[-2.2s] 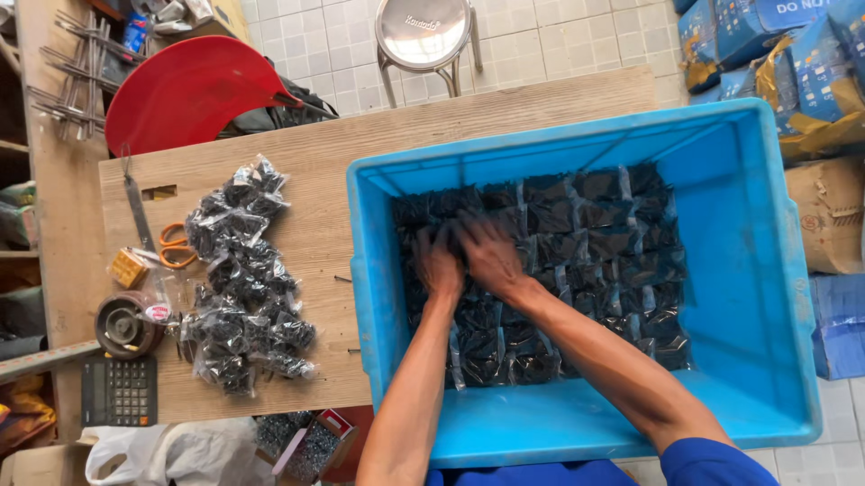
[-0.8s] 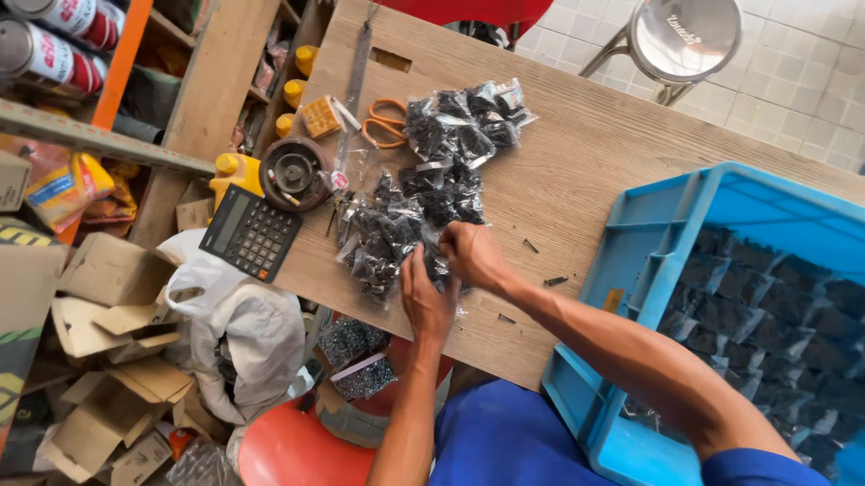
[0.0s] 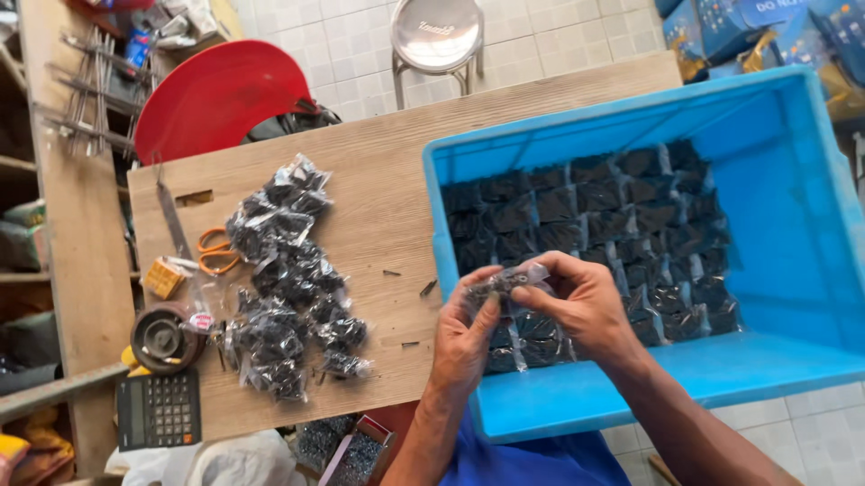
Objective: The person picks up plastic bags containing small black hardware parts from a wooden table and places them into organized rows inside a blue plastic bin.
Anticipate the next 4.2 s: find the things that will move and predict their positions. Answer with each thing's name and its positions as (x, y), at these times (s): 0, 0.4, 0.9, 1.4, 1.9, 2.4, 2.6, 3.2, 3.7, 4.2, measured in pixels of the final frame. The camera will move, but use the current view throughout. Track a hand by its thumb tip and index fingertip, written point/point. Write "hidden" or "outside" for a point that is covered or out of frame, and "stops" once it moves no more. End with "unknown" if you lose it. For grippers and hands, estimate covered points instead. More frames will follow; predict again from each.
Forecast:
clear bag of black hardware parts: (507, 281) (598, 278) (597, 279) (610, 289) (621, 283) (626, 295) (628, 294) (617, 308) (597, 307) (591, 304)
left hand: (492, 301)/(491, 272) (585, 293)/(572, 261) (611, 290)/(587, 270) (606, 286)/(589, 270) (584, 276)/(579, 271) (616, 321)/(582, 260) (561, 288)/(582, 267) (566, 286)/(591, 287) (607, 332)/(573, 280) (598, 315)/(563, 272)
right hand: (508, 295)/(517, 277) (606, 275)/(614, 277) (667, 267)/(643, 261) (665, 276)/(627, 269) (612, 304)/(632, 285) (615, 301)/(625, 273) (619, 303)/(629, 274) (625, 285)/(620, 273) (607, 313)/(604, 301) (602, 318)/(605, 305)

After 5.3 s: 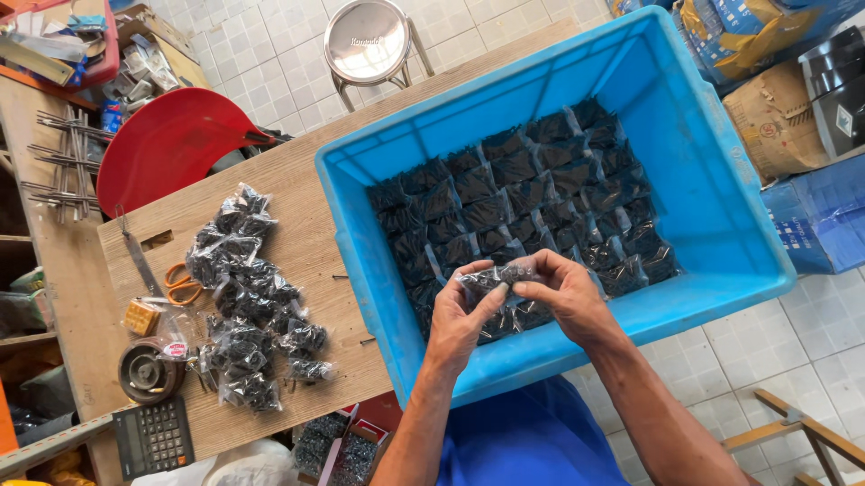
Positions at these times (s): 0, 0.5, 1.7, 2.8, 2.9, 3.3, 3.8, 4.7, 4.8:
clear bag of black hardware parts: (497, 278) (492, 279) (493, 284) (502, 262) (506, 262) (502, 266) (490, 267) (475, 272) (470, 268)
left hand: (504, 291)/(489, 264) (489, 270)/(493, 275) (469, 266)/(468, 249) (519, 288)/(499, 251) (513, 287)/(503, 267) (501, 282)/(489, 263) (491, 264)/(486, 262) (469, 254)/(472, 263) (474, 256)/(464, 258)
right hand: (508, 285)/(513, 266) (506, 282)/(509, 260) (493, 294)/(496, 263) (513, 255)/(513, 256) (505, 267)/(512, 254) (508, 264)/(515, 257) (511, 276)/(508, 244) (481, 280)/(483, 267) (479, 270)/(481, 263)

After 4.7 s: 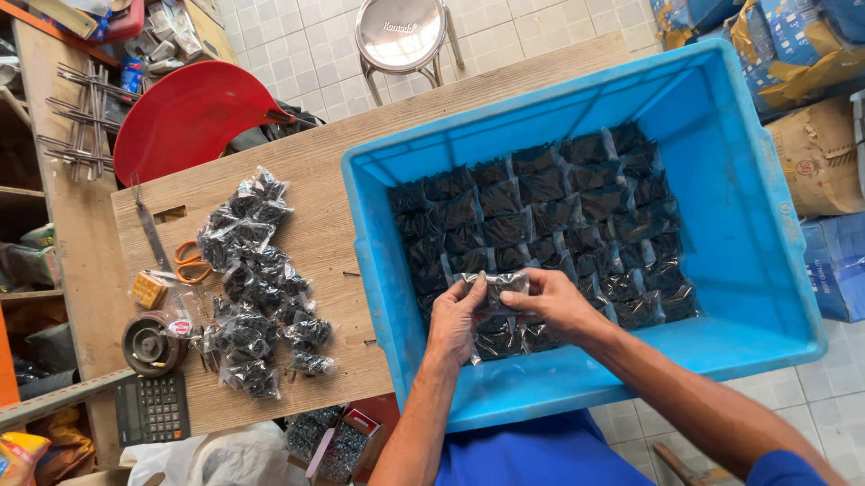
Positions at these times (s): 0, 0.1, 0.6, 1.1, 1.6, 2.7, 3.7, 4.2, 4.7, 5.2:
clear bag of black hardware parts: (493, 290) (488, 283) (462, 247) (454, 248) (450, 238) hidden hidden hidden hidden hidden
clear bag of black hardware parts: (314, 364) (314, 364) (314, 364) (314, 364) (314, 364) (279, 381) (513, 280) (535, 273) (541, 278) (533, 284)
left hand: (490, 272)/(491, 280) (495, 274)/(483, 273) (451, 243)/(442, 243) (440, 245)/(441, 239) (397, 286)/(395, 273) (270, 391)/(254, 384) (520, 294)/(509, 279) (530, 270)/(531, 276) (535, 280)/(527, 266) (470, 271)/(494, 262)
right hand: (499, 299)/(501, 285) (497, 287)/(499, 279) (468, 239)/(474, 238) (471, 245)/(469, 237) (444, 267)/(434, 226) (273, 366)/(302, 367) (508, 294)/(509, 269) (539, 278)/(533, 269) (529, 294)/(542, 255) (537, 304)/(534, 256)

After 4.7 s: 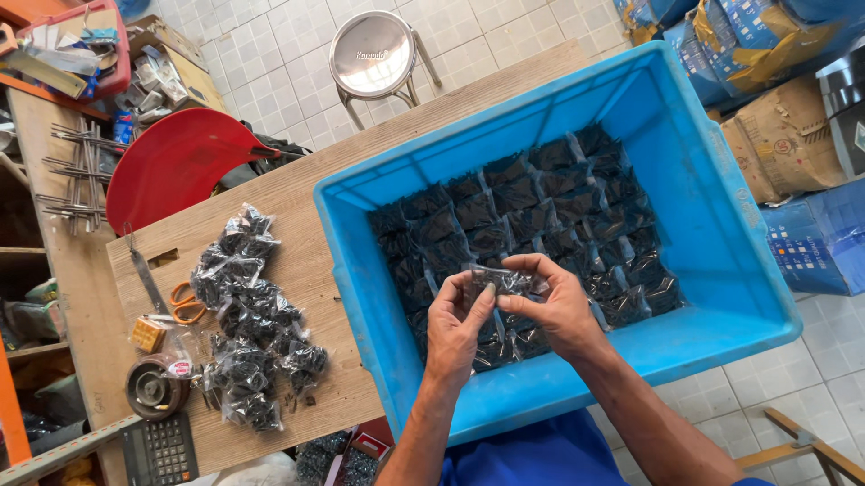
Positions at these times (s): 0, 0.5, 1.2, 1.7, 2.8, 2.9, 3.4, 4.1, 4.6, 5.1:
clear bag of black hardware parts: (504, 285) (498, 292) (485, 283) (506, 307) (491, 303) (492, 305) (504, 292) (496, 299) (490, 297) (485, 303)
left hand: (495, 288)/(488, 275) (434, 285)/(459, 274) (478, 304)/(467, 297) (448, 298)/(475, 291) (487, 306)/(478, 296) (482, 304)/(475, 293) (526, 335)/(499, 295) (502, 326)/(487, 300) (491, 322)/(482, 307) (499, 328)/(488, 305)
right hand: (494, 302)/(506, 262) (503, 310)/(499, 263) (477, 323)/(475, 297) (500, 317)/(502, 309) (480, 331)/(480, 299) (480, 334)/(482, 302) (499, 291)/(495, 284) (489, 309)/(498, 299) (501, 290)/(494, 283) (489, 304)/(494, 287)

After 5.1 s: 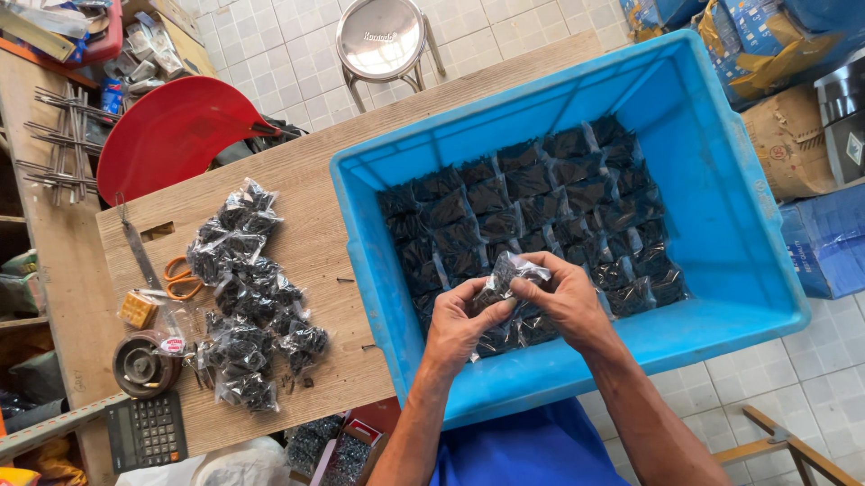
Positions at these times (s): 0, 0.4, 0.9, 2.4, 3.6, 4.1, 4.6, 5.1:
clear bag of black hardware parts: (506, 279) (498, 282) (497, 285) (420, 228) (426, 223) hidden hidden hidden
clear bag of black hardware parts: (305, 344) (305, 344) (305, 344) (305, 344) (305, 344) (305, 344) (301, 343) (288, 336)
left hand: (518, 305)/(507, 282) (502, 292)/(490, 280) (505, 294)/(493, 283) (397, 227)/(402, 235) (426, 236)/(409, 214) (367, 233)/(360, 202) (286, 357)/(290, 351) (276, 352)/(275, 350)
right hand: (509, 281)/(512, 266) (507, 289)/(511, 275) (502, 294)/(506, 284) (421, 215)/(418, 207) (434, 215)/(424, 203) (420, 202)/(410, 176) (303, 335)/(313, 326) (293, 356)/(299, 332)

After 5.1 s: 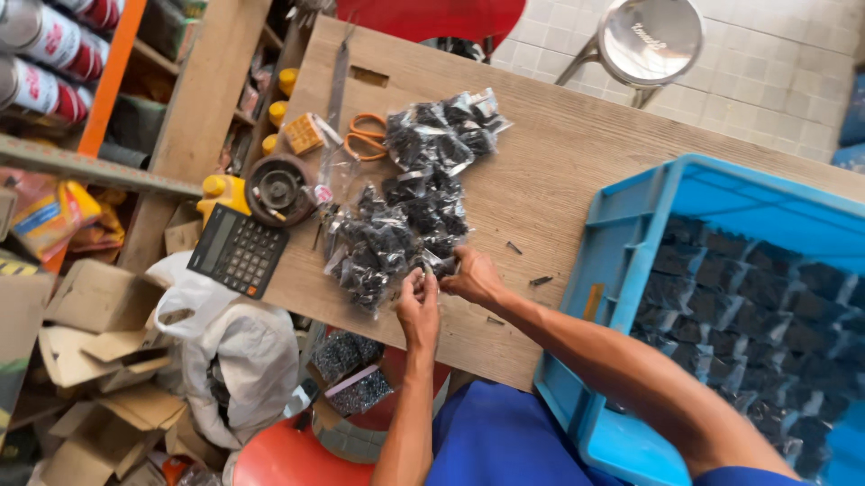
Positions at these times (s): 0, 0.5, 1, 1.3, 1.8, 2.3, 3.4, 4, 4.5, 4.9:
clear bag of black hardware parts: (435, 265) (622, 299) (757, 352) (789, 375) (788, 393) (815, 428) (807, 375) (791, 384) (808, 388) (808, 394)
left hand: (432, 276)/(422, 270) (637, 321)/(607, 273) (799, 377)/(764, 357) (828, 383)/(802, 391) (836, 388)/(795, 362) (747, 329)/(739, 333) (844, 385)/(808, 356) (816, 364)/(805, 363) (840, 370)/(815, 382) (852, 376)/(826, 388)
right hand: (438, 289)/(449, 268) (673, 300)/(661, 306) (818, 356)/(784, 333) (785, 387)/(780, 360) (789, 419)/(777, 393) (848, 418)/(821, 372) (815, 376)/(791, 371) (808, 382)/(794, 369) (787, 387)/(795, 367) (785, 387)/(784, 371)

